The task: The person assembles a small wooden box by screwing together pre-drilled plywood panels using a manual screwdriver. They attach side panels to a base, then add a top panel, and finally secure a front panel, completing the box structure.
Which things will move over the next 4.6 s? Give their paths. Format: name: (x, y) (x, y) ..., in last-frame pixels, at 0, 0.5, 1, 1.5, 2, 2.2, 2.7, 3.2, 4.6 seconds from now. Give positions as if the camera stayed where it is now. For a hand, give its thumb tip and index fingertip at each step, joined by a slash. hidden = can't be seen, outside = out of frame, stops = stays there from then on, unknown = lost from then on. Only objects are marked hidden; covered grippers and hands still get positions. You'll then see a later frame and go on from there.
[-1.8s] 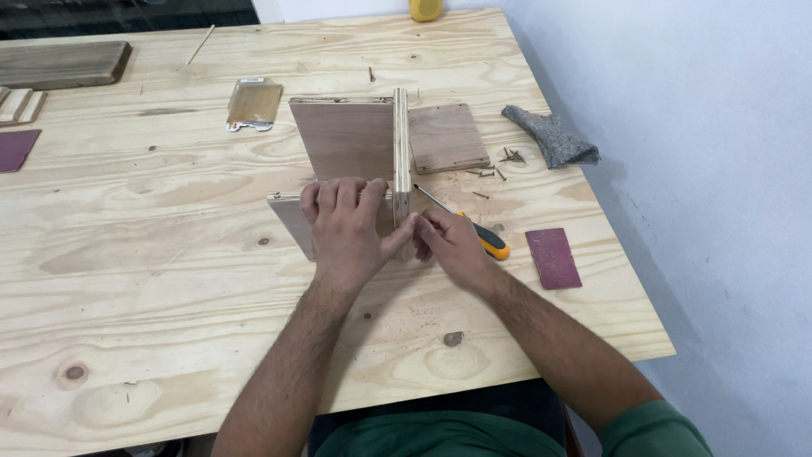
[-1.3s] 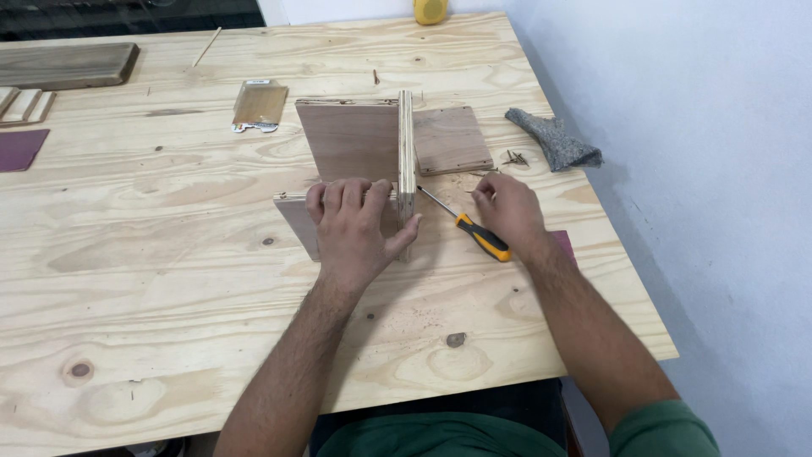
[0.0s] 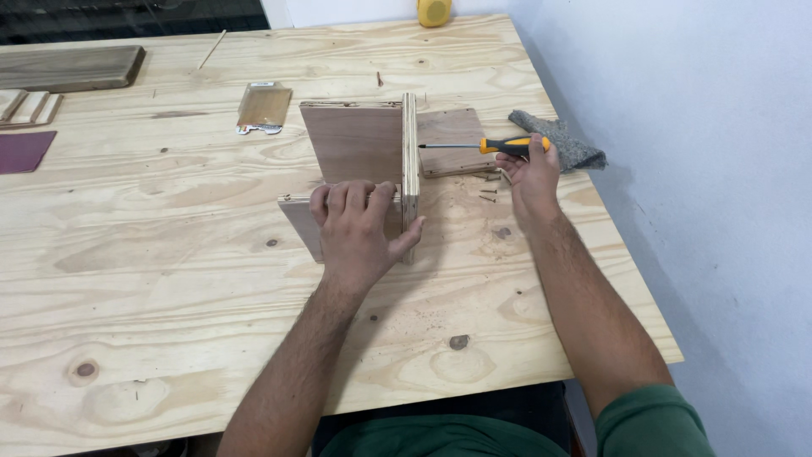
right hand: (537, 138)/(531, 139) (532, 142)/(526, 144) (530, 143)/(525, 142) (520, 144)/(518, 140) (522, 137)/(517, 135) (517, 138)/(519, 138) (517, 148)/(520, 138) (527, 136)/(515, 146) (528, 134)/(516, 139)

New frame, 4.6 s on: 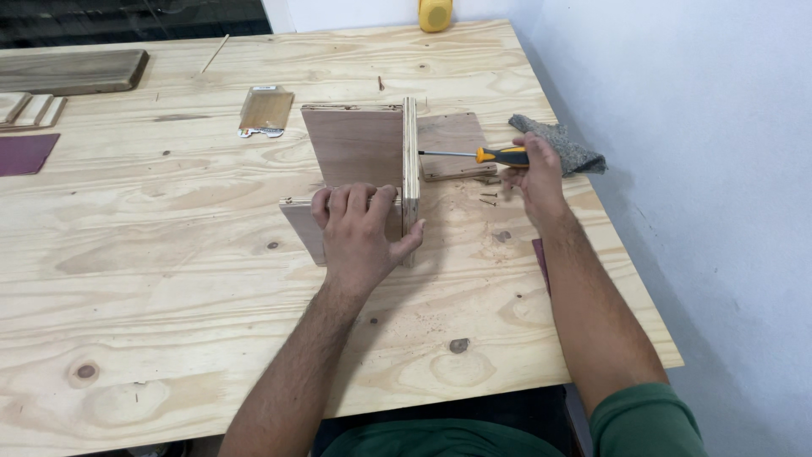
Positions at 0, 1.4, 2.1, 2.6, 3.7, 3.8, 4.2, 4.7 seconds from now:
orange and black screwdriver: (487, 155) (489, 153) (490, 151) (490, 152) (491, 160) (474, 163) (433, 189) (434, 195)
right hand: (529, 137)/(517, 142) (538, 139)/(519, 137) (539, 134)/(523, 134) (524, 145)/(527, 138) (521, 152)/(524, 146) (494, 160)/(500, 154) (433, 205)/(441, 193) (423, 140)/(416, 161)

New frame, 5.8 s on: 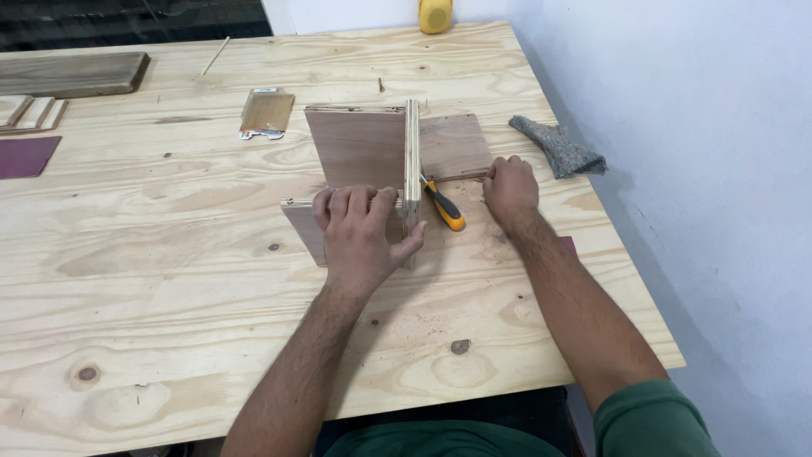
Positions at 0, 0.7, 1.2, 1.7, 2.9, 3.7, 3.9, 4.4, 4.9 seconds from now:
plywood box assembly: (364, 179) (364, 181) (364, 187) (379, 197) (378, 207) (375, 192) (363, 191) (363, 193) (372, 187)
orange and black screwdriver: (435, 194) (443, 189) (469, 198) (490, 190) (464, 206) (487, 193) (482, 187) (528, 144) (533, 189)
small brass screw: (454, 162) (498, 183) stops
left hand: (420, 229)/(397, 199) (401, 218)/(369, 190) (324, 250)/(321, 227) (365, 220)/(353, 215) (440, 196)/(422, 193) (439, 209)/(429, 213) (440, 206)/(417, 194) (380, 258)/(358, 226) (409, 254)/(401, 211)
right hand: (488, 182)/(493, 180) (466, 196)/(457, 209) (439, 216)/(443, 214) (441, 202)/(458, 175) (445, 215)/(442, 215) (469, 206)/(465, 200) (478, 209)/(473, 185) (556, 153)/(570, 148) (571, 163)/(575, 157)

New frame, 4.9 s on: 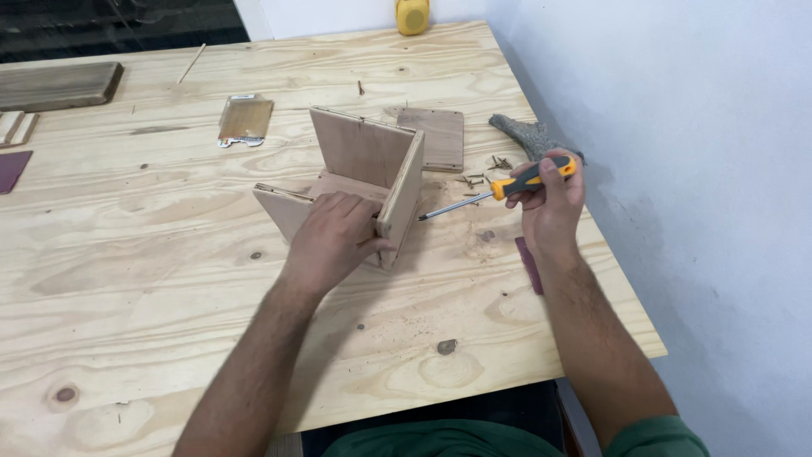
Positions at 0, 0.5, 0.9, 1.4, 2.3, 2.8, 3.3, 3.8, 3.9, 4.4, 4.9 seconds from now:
left hand: (392, 257)/(381, 213) (428, 224)/(418, 185) (432, 220)/(414, 175) stops
right hand: (548, 160)/(552, 153) (549, 165)/(558, 163) (551, 169)/(564, 163) (579, 158)/(544, 166) (557, 164)/(553, 161) (553, 181)/(564, 157) (554, 175)/(555, 158) (568, 177)/(559, 157) (575, 163)/(550, 158) (565, 157)/(548, 163) (560, 161)/(553, 161)

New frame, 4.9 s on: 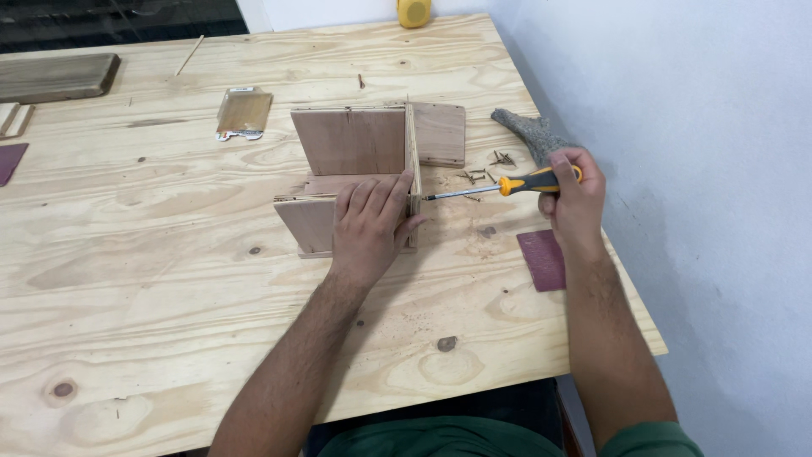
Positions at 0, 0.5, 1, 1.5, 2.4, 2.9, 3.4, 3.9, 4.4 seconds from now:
right hand: (562, 159)/(555, 158) (560, 163)/(560, 159) (561, 169)/(566, 154) (570, 174)/(561, 159) (571, 165)/(573, 157) (569, 156)/(569, 149) (564, 164)/(561, 156) (564, 157)/(557, 160) (565, 156)/(558, 162)

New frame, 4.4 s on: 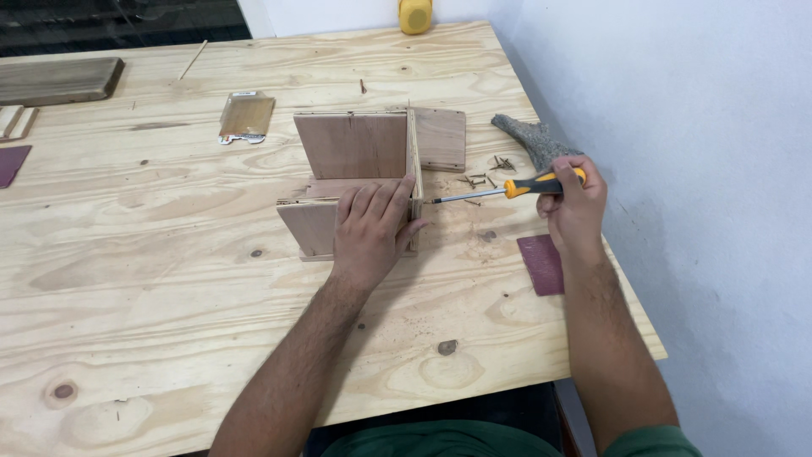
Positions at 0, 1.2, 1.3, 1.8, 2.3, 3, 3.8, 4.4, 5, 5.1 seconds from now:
orange and black screwdriver: (516, 188) (518, 187) (518, 187) (521, 188) (517, 183) (518, 189) (527, 190) (524, 192) (475, 199) (467, 207)
small brass screw: (429, 202) (432, 204) (430, 203) (430, 202) (432, 203) (431, 202) (435, 203) (435, 206) (448, 212) (449, 218)
left hand: (431, 221)/(416, 177) (433, 222)/(417, 177) (433, 222)/(417, 178) (432, 222)/(416, 177) (432, 222)/(416, 177) (433, 221)/(417, 177) (433, 222)/(416, 179) (432, 209)/(436, 187) (446, 213)/(441, 213) (448, 218)/(443, 216)
right hand: (565, 161)/(558, 166) (575, 159)/(562, 164) (569, 162)/(565, 166) (568, 170)/(569, 159) (562, 176)/(572, 161) (576, 158)/(558, 165) (571, 165)/(572, 167) (567, 166)/(567, 169) (501, 194)/(498, 184) (487, 211)/(484, 195)

